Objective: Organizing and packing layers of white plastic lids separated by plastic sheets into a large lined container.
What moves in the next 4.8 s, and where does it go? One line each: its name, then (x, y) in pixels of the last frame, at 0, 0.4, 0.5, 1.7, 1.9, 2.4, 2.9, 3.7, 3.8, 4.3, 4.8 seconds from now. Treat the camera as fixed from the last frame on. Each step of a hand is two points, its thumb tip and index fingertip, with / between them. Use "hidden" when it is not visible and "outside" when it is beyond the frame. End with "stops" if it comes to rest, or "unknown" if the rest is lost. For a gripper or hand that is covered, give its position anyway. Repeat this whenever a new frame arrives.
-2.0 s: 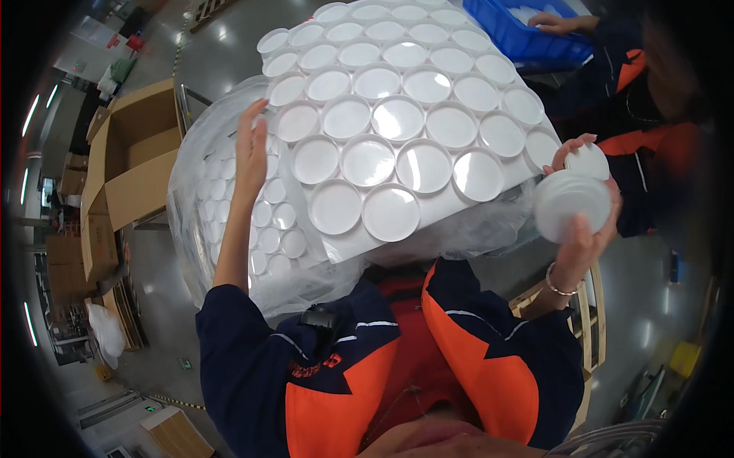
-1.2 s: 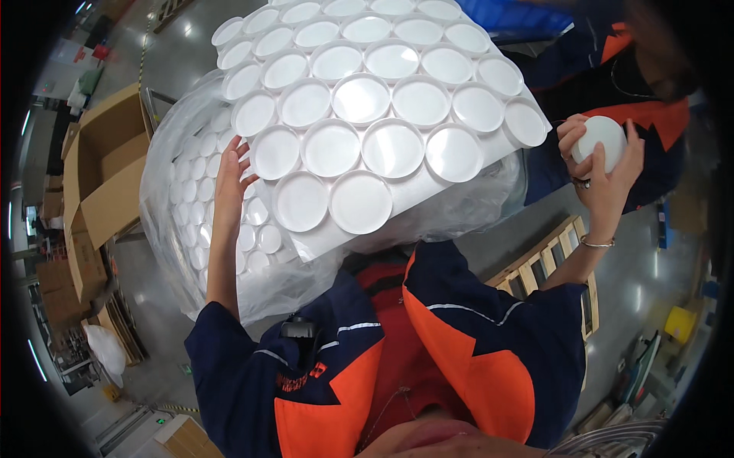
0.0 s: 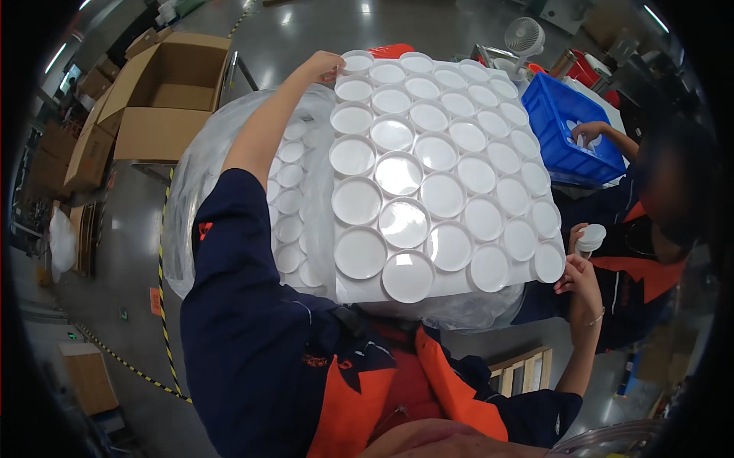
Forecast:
plastic sheet with a layer of white lids: (436, 172) (438, 170) (437, 172) (443, 166) (441, 166) (445, 170) (429, 191) (263, 239) stops
left hand: (347, 64)/(347, 60) (346, 52)/(346, 58) (341, 46)/(342, 55) (346, 32)/(342, 42) (348, 26)/(343, 36) (334, 21)/(336, 30) (273, 17)/(274, 25) (147, 143)/(150, 147) (154, 144)/(157, 148) (179, 137)/(181, 141) (205, 130)/(210, 133)
right hand: (565, 260)/(561, 265) (567, 260)/(562, 264) (569, 257)/(565, 262) (583, 252)/(580, 257) (584, 250)/(581, 254) (591, 249)/(588, 252) (589, 223)/(584, 223) (369, 258)/(371, 262) (363, 263)/(365, 268) (350, 294)/(351, 298) (343, 321)/(344, 325)

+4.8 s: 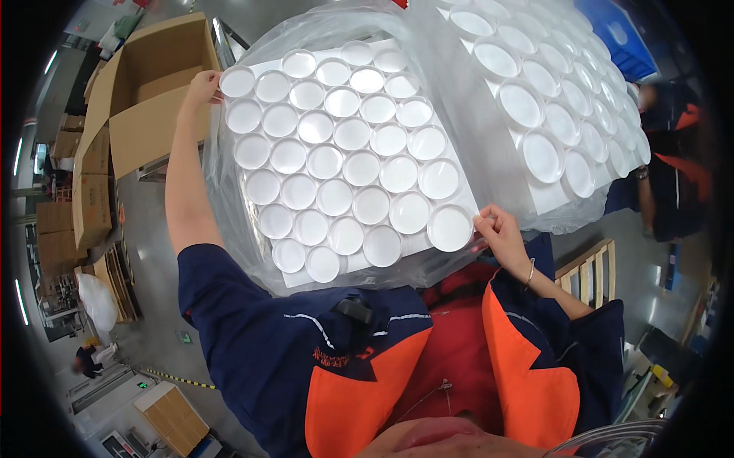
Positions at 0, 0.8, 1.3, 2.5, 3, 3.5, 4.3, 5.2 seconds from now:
plastic sheet with a layer of white lids: (342, 160) (345, 159) (342, 158) (349, 191) (356, 194) (357, 192) (360, 206) (371, 209)
left hand: (218, 77)/(225, 80) (229, 85)/(232, 87) (234, 85)/(233, 84) (427, 231)/(422, 224) (417, 213)/(408, 207) (418, 217)/(411, 210) (430, 215)/(429, 204) (324, 220)/(307, 212)
right hand: (476, 219)/(475, 224) (474, 217)/(472, 222) (471, 217)/(471, 222) (446, 183)/(440, 174) (438, 174)/(435, 167) (439, 175)/(435, 162) (444, 172)/(434, 166) (446, 173)/(428, 174)

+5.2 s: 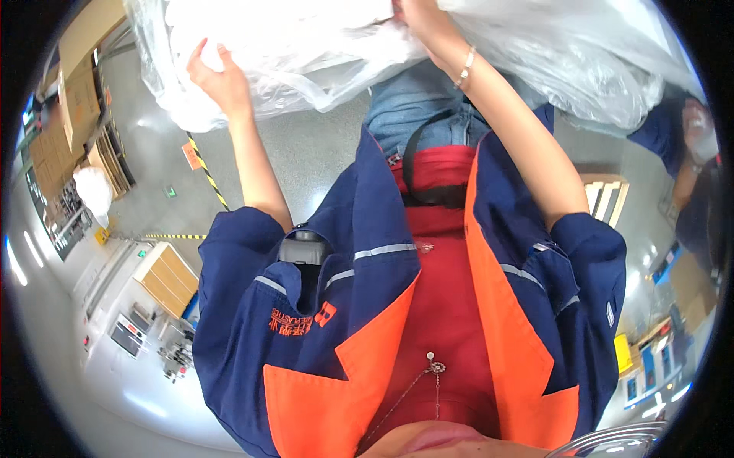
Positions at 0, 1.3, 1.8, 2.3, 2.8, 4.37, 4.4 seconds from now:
plastic sheet with a layer of white lids: (287, 23) (236, 5) outside outside outside stops
left hand: (233, 42)/(214, 37) (243, 72)/(204, 76) (227, 68)/(216, 74) (196, 57)/(182, 63) (231, 64)/(200, 63) (209, 76)/(211, 81) (218, 74)/(210, 81)
right hand: outside outside outside outside (399, 12)/outside outside outside

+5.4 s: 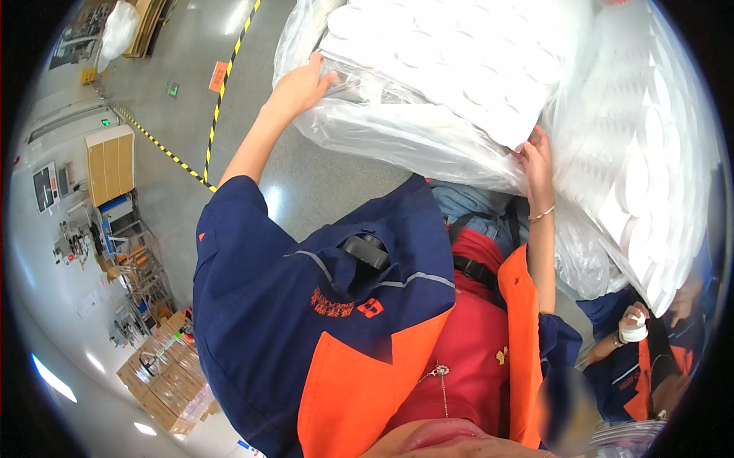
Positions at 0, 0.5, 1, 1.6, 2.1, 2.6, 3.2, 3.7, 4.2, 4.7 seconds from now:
plastic sheet with a layer of white lids: (453, 52) (457, 48) (448, 49) (450, 36) (465, 32) (542, 47) stops
stack of white round liners: (633, 330) (633, 330) (633, 330) (633, 330) (633, 330) (633, 330) (633, 316) (625, 315) (605, 276) (608, 273)
white round liner: hidden hidden hidden hidden hidden hidden hidden hidden (612, 259) (627, 156)
left hand: (333, 73)/(318, 67) (332, 35)/(330, 45) (321, 40)/(322, 43) (335, 45)/(328, 49) (329, 46)/(323, 48) (563, 102)/(571, 96) (628, 277)/(633, 289) (605, 316)/(635, 321) (626, 233)/(640, 246) (621, 226)/(628, 223)
right hand: (527, 140)/(528, 125) (534, 133)/(530, 133) (539, 134)/(535, 132) (535, 134)/(531, 135) (520, 138)/(532, 124) (516, 226)/(531, 188) (627, 308)/(638, 327) (618, 318)/(624, 310) (603, 287)/(613, 243) (607, 287)/(621, 252)

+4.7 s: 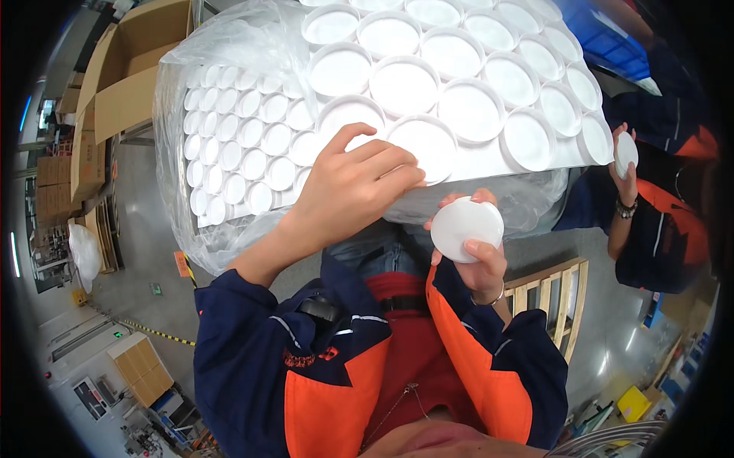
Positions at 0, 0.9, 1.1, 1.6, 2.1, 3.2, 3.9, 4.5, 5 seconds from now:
stack of white round liners: (467, 229) (471, 229) (460, 230) (475, 195) (473, 191) (430, 156) (454, 155) (493, 166) (500, 176)
white round liner: hidden (451, 217) (422, 215) (322, 179) (353, 126) (337, 69) stops
white round liner: hidden hidden hidden hidden hidden hidden (436, 142) (407, 86) (408, 90)
left hand: (411, 187)/(413, 176) (427, 211)/(437, 193) (392, 198)/(385, 185) (319, 175)/(325, 165) (345, 147)/(353, 134) (316, 88)/(317, 83) (396, 123)/(395, 107) (400, 131)/(414, 100) (430, 137)/(439, 106)
right hand: (472, 244)/(470, 192) (462, 235)/(472, 182) (439, 241)/(443, 183) (483, 203)/(477, 130) (480, 198)/(477, 128) (432, 157)/(421, 111) (447, 155)/(443, 107) (500, 173)/(497, 124) (501, 183)/(500, 138)

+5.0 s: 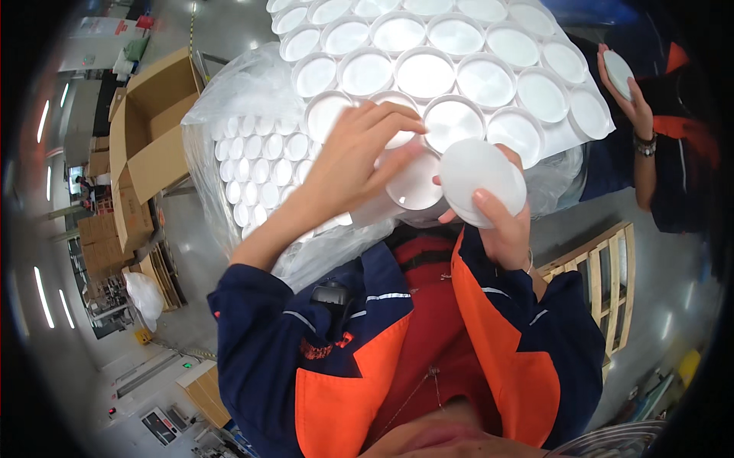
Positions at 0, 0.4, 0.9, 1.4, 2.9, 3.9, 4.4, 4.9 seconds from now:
stack of white round liners: (483, 183) (520, 205) (521, 209) (524, 212) (508, 274) (501, 176) (490, 178) (477, 174)
white round liner: hidden (426, 182) (453, 132) stops
white round liner: hidden hidden hidden hidden hidden (489, 170) (425, 80) (425, 74)
left hand: (415, 162)/(418, 132) (425, 130)/(437, 125) (461, 169)/(468, 140) (495, 187)/(502, 173) (467, 243)/(459, 233) (463, 159)/(459, 140) (423, 115)/(429, 104) (447, 115)/(437, 85)
right hand: (481, 191)/(479, 145) (520, 208)/(520, 166) (524, 210)/(523, 168) (523, 212)/(524, 175) (508, 275)/(510, 231) (500, 176)/(500, 141) (492, 172)/(484, 138) (476, 170)/(470, 133)

